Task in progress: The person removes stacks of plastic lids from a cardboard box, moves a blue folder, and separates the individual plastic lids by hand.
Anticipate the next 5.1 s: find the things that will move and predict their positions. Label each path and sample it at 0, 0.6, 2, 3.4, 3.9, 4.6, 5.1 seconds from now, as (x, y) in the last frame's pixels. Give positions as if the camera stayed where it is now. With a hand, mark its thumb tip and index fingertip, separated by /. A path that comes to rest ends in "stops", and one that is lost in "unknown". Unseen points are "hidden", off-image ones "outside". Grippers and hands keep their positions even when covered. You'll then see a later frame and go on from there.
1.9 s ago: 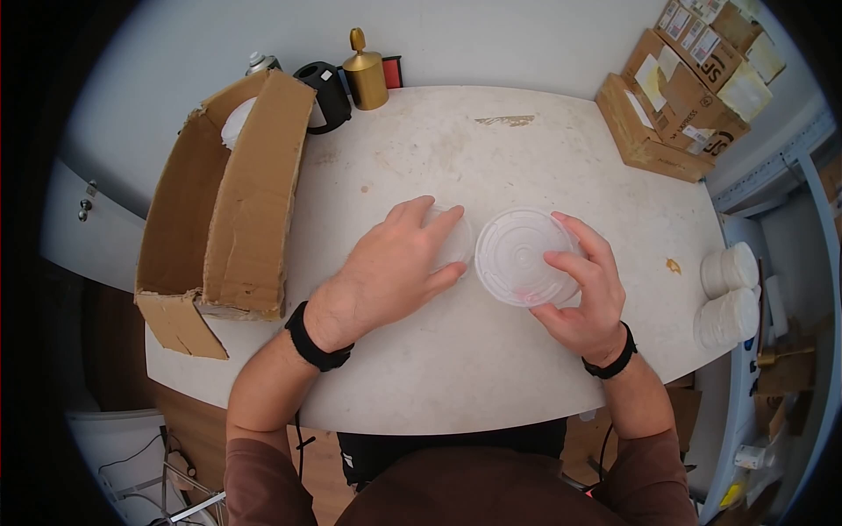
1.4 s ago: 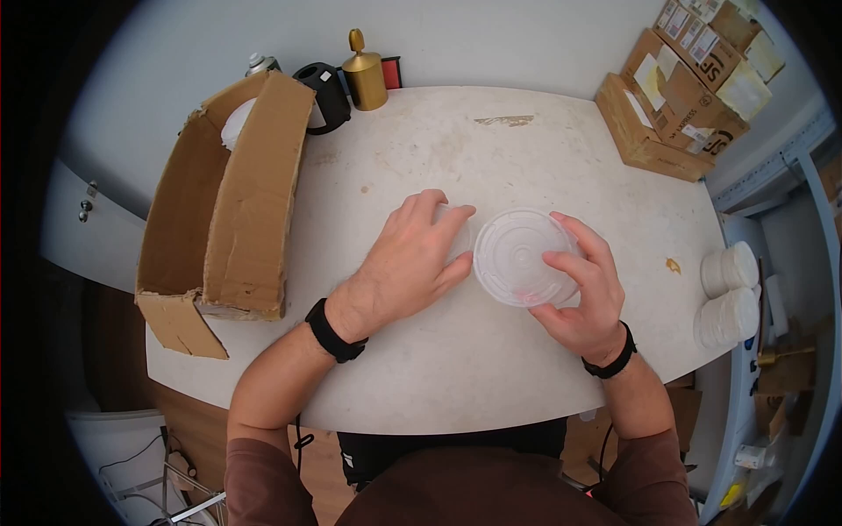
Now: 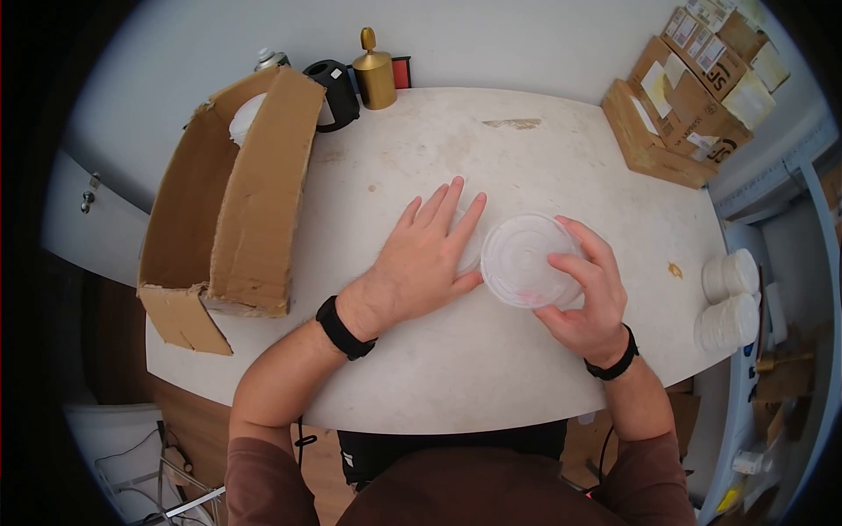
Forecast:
stack of clear plastic lids: (531, 262) (526, 276) hidden (521, 286) (520, 292) (535, 276) (534, 282)
left hand: (470, 274)/(481, 199) (519, 337)/(533, 217) (462, 275)/(461, 183) (520, 330)/(520, 225) (521, 324)/(523, 226) (509, 321)/(536, 232) (517, 329)/(541, 249)

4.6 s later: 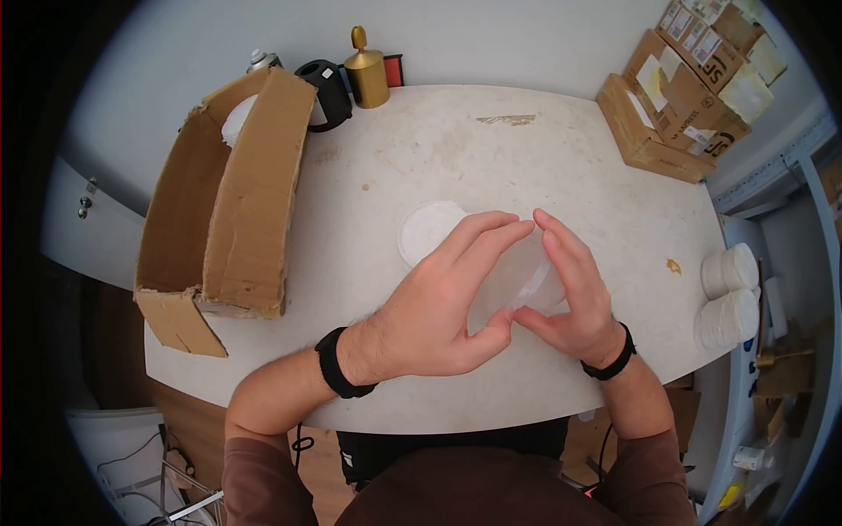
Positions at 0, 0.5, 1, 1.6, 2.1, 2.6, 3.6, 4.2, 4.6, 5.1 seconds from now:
stack of clear plastic lids: (529, 274) (528, 280) (534, 264) (538, 264) (533, 268) (533, 292) (544, 260) (548, 244) stops
clear plastic lid: hidden (513, 281) (438, 238) (438, 232) (438, 232) (438, 232) (438, 232) hidden hidden hidden
clear plastic lid: hidden hidden hidden hidden hidden hidden (506, 276) (443, 241) stops
left hand: (503, 320)/(528, 228) (511, 327)/(534, 246) (449, 270)/(444, 213) (465, 290)/(475, 218) (504, 337)/(531, 234) (507, 333)/(535, 258) (485, 319)/(523, 211) (453, 280)/(448, 198) (454, 261)/(448, 190) (449, 258)/(448, 208)
right hand: (510, 302)/(535, 232) (550, 273)/(534, 235) (550, 260)/(539, 226) (551, 260)/(541, 225) (556, 264)/(541, 228) (517, 316)/(535, 255) (546, 273)/(541, 229) (559, 260)/(571, 220) stops

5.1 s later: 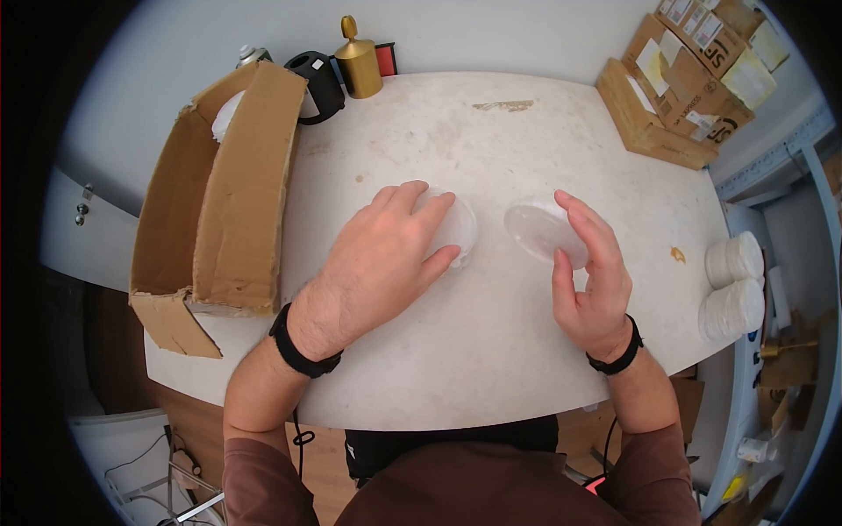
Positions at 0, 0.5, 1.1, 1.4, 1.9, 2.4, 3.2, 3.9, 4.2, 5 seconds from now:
stack of clear plastic lids: (546, 233) (549, 229) (551, 230) (550, 228) (547, 228) (549, 222) (512, 258) (515, 284) (518, 289) (513, 256)
left hand: (445, 249)/(442, 196) (450, 256)/(435, 206) (448, 246)/(450, 184) (459, 252)/(482, 203) (464, 267)/(478, 223) (474, 284)/(485, 177) (484, 301)/(527, 202) (497, 294)/(511, 258) (497, 295)/(517, 262) (498, 280)/(491, 192)
right hand: (564, 249)/(568, 205) (567, 247)/(569, 202) (569, 246)/(569, 204) (573, 252)/(548, 219) (571, 250)/(544, 222) (556, 255)/(552, 202) (513, 302)/(527, 226) (538, 276)/(518, 242) (541, 279)/(524, 252) (519, 298)/(531, 280)

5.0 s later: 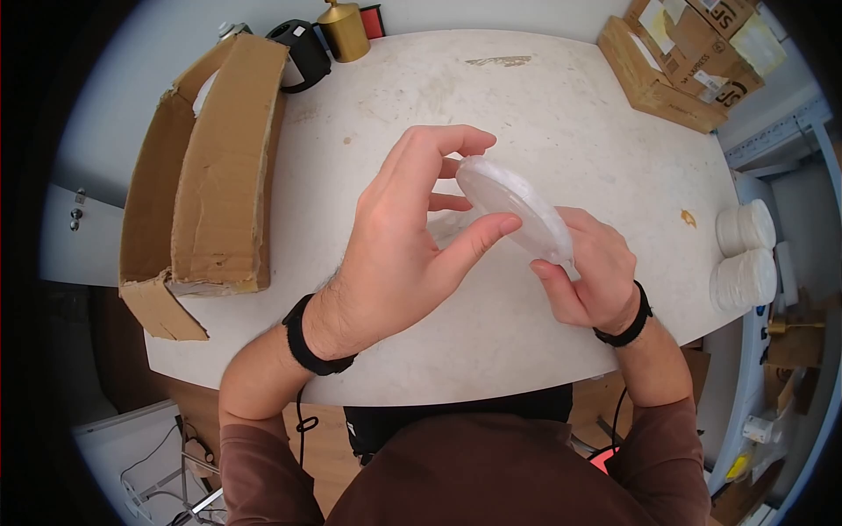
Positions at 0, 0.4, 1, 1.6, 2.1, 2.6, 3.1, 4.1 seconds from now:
left hand: (499, 236)/(486, 136) (522, 273)/(517, 124) (520, 273)/(528, 132) (525, 279)/(528, 135) (522, 280)/(542, 142) (524, 290)/(535, 138) (525, 292)/(543, 143) (489, 269)/(545, 147)
right hand: (523, 258)/(535, 235) (514, 260)/(535, 249) (527, 254)/(530, 249) (526, 257)/(531, 252) (522, 262)/(529, 258) (529, 263)/(529, 258) (523, 266)/(526, 259) (524, 266)/(525, 264)

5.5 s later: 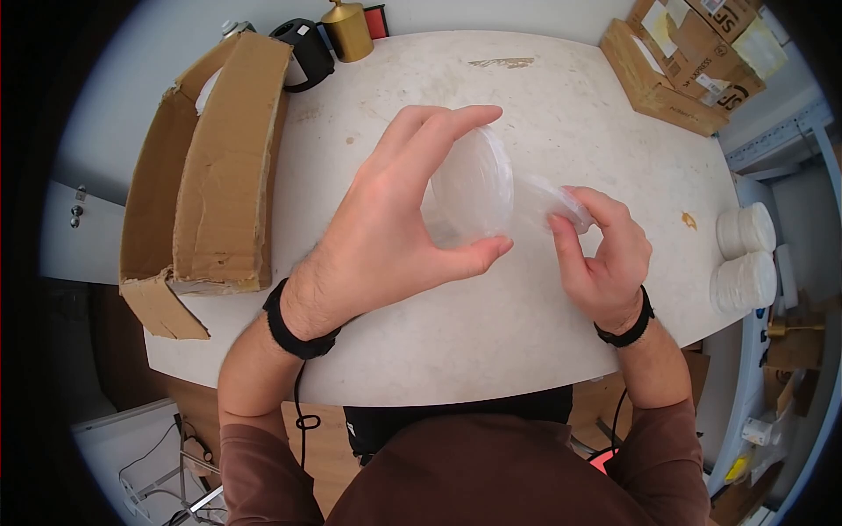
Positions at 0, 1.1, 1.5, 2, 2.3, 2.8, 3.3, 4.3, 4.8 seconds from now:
stack of clear plastic lids: (543, 208) (538, 219) (536, 209) (534, 212) (534, 212) (541, 199) (520, 263) (540, 221) (534, 208)
clear plastic lid: (471, 183) (434, 114) (430, 176) stops
left hand: (481, 240)/(497, 118) (416, 131)/(411, 94) (394, 161)/(407, 135) (460, 218)/(469, 144) (467, 215)/(474, 158) (477, 232)/(488, 135) (513, 327)/(508, 261) (505, 290)/(503, 272) (504, 267)/(506, 254)
right hand: (553, 214)/(559, 198) (563, 229)/(582, 230) (561, 229)/(578, 228) (560, 230)/(578, 229) (560, 230)/(578, 228) (572, 226)/(578, 223) (554, 248)/(554, 244) (517, 279)/(537, 266) (528, 257)/(536, 257)

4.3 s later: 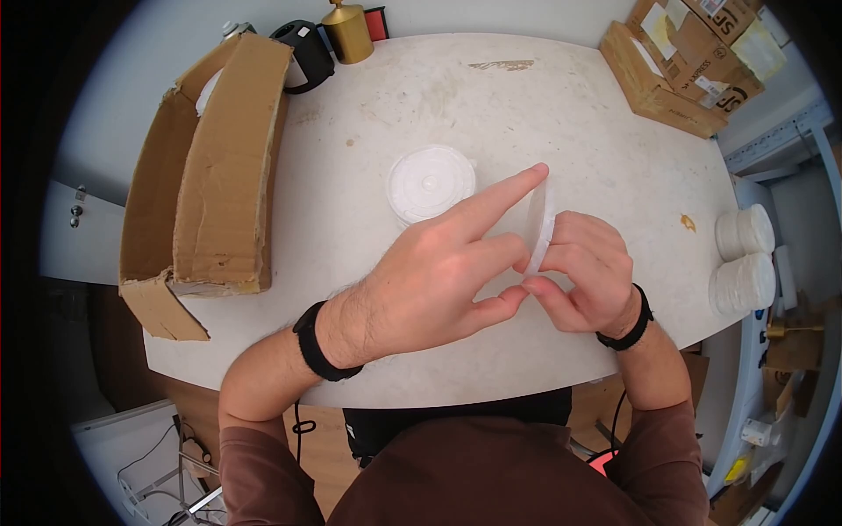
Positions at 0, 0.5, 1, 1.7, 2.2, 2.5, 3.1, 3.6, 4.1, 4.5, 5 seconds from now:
stack of clear plastic lids: (539, 224) (534, 210) (534, 213) (554, 202) (540, 211) (545, 219) (541, 221) (545, 210) (577, 180) stops
clear plastic lid: hidden hidden hidden hidden hidden hidden (523, 220) (497, 220) (435, 180) (429, 186) (436, 188)
left hand: (505, 293)/(502, 274) (504, 270)/(506, 256) (500, 270)/(506, 256) (511, 261)/(515, 242) (502, 262)/(498, 249) (513, 273)/(503, 263) (514, 291)/(521, 165) (486, 275)/(531, 143) (443, 204)/(444, 117) (449, 207)/(434, 138) (463, 225)/(489, 169)
right hand: (517, 281)/(537, 268) (528, 259)/(536, 259) (529, 258)/(533, 255) (532, 248)/(539, 246) (534, 260)/(543, 259) (525, 275)/(540, 261) (532, 273)/(541, 264) (558, 248)/(574, 246) (579, 231)/(595, 229) (575, 232)/(593, 233) (573, 233)/(588, 233)

